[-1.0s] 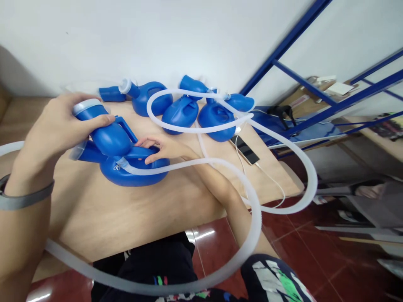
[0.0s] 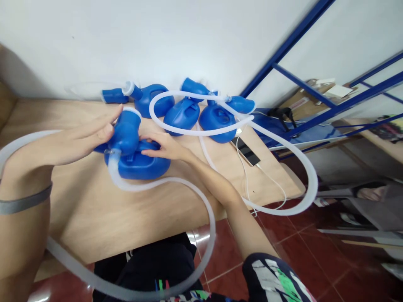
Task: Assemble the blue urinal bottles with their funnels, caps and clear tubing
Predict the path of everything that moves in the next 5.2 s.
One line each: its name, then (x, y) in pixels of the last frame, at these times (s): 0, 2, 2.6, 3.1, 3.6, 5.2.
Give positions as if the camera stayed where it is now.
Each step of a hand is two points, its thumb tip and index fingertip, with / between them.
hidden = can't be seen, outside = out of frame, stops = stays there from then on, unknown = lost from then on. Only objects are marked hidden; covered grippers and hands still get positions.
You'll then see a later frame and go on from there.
blue urinal bottle: (140, 162) (81, 112) (76, 112) stops
blue funnel with handle: (126, 133) (51, 69) (55, 76) stops
clear flexible tube: (179, 287) (80, 205) (94, 197) stops
blue urinal bottle: (182, 116) (173, 131) (150, 151) (156, 162) stops
blue funnel with handle: (195, 87) (187, 98) (167, 117) (143, 129) (139, 124) (153, 123)
clear flexible tube: (312, 176) (310, 173) (294, 167) (284, 163) (268, 151) (282, 145)
white threaded ring: hidden (166, 93) (143, 107) (122, 125) (124, 122) (135, 122)
translucent cap with strap: hidden hidden (141, 106) (120, 125) (123, 122) hidden
left hand: (117, 130)/(120, 108) (99, 121)/(79, 104) (149, 120)/(140, 100) (140, 142)/(126, 117) (133, 136)/(134, 115) (147, 136)/(139, 131)
right hand: (140, 153)/(135, 141) (158, 142)/(160, 124) (138, 172)/(128, 156) (140, 146)/(141, 118) (144, 138)/(144, 113) (155, 137)/(152, 112)

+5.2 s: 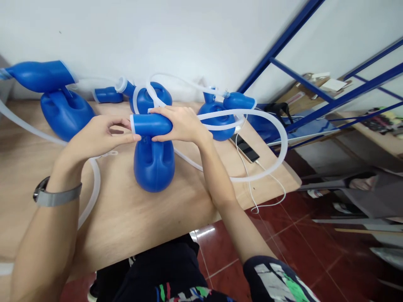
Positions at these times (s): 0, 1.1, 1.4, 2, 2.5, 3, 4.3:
blue funnel with handle: (152, 125) (157, 128) (151, 130) (150, 129) (148, 130) (122, 116) (133, 125)
clear flexible tube: (284, 143) (287, 142) (286, 142) (279, 138) (277, 132) (271, 111) (288, 131)
white threaded ring: (132, 124) hidden hidden hidden hidden (101, 150) (101, 150)
left hand: (145, 138)/(136, 132) (139, 143)/(129, 120) (152, 141)/(147, 120) (152, 140)/(146, 122) (151, 141)/(143, 122) (125, 132)/(118, 100) (137, 142)/(128, 111)
right hand: (153, 138)/(149, 111) (172, 140)/(164, 117) (169, 129)/(160, 120) (170, 130)/(163, 120) (147, 191)/(138, 178) (167, 133)/(156, 131) (169, 110)/(160, 127)

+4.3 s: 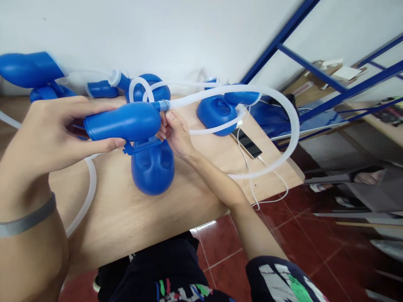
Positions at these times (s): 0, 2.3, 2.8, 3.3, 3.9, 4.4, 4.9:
blue urinal bottle: (153, 166) (153, 166) (153, 166) (153, 166) (155, 158) (158, 158) (159, 159)
blue funnel with handle: (123, 122) (161, 107) (116, 117) (95, 121) (117, 128) (124, 131) (124, 131)
clear flexible tube: (295, 126) (271, 88) (293, 86) (272, 100) (247, 117) stops
left hand: (127, 141)/(119, 107) (130, 138)/(129, 123) unknown
right hand: (164, 105)/(156, 123) (228, 55)/(205, 81) (256, 69)/(249, 68) unknown

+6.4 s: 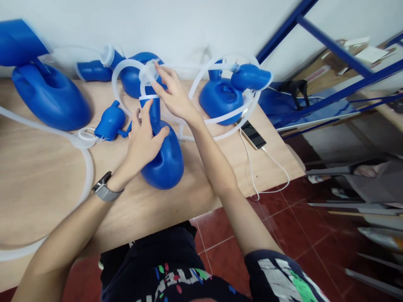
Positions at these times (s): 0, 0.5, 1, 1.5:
blue urinal bottle: (162, 154) (171, 152) (181, 145) (179, 144)
white threaded ring: (149, 98) (144, 101) (147, 115) (141, 126)
left hand: (166, 131)/(150, 100) (154, 116)/(147, 102) (154, 124)/(139, 135) (149, 136)/(126, 144)
right hand: (141, 88)/(142, 78) (145, 135)/(139, 97) (145, 138)/(144, 116) (147, 143)/(138, 122)

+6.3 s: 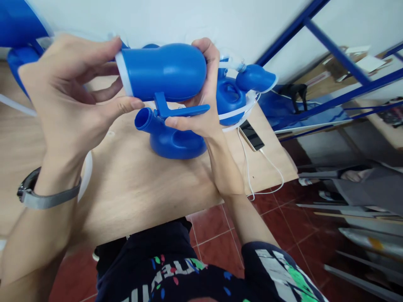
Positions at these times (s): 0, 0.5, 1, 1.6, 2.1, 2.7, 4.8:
blue funnel with handle: (164, 72) (135, 97) (125, 105) (125, 122) stops
white threaded ring: (96, 128) (96, 128) (96, 128) (98, 127) (107, 103) (144, 120) (141, 120)
white threaded ring: (123, 74) (112, 100) (109, 106) (110, 126) stops
translucent cap with strap: (89, 136) (89, 136) (89, 136) (89, 136) (89, 136) hidden (70, 85)

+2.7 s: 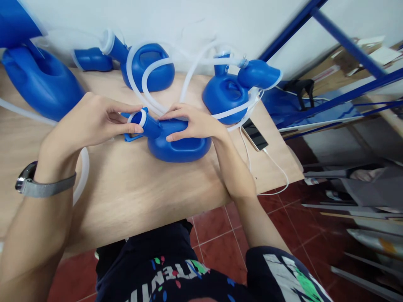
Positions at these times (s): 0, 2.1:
left hand: (146, 129)/(140, 112) (76, 109)/(71, 112)

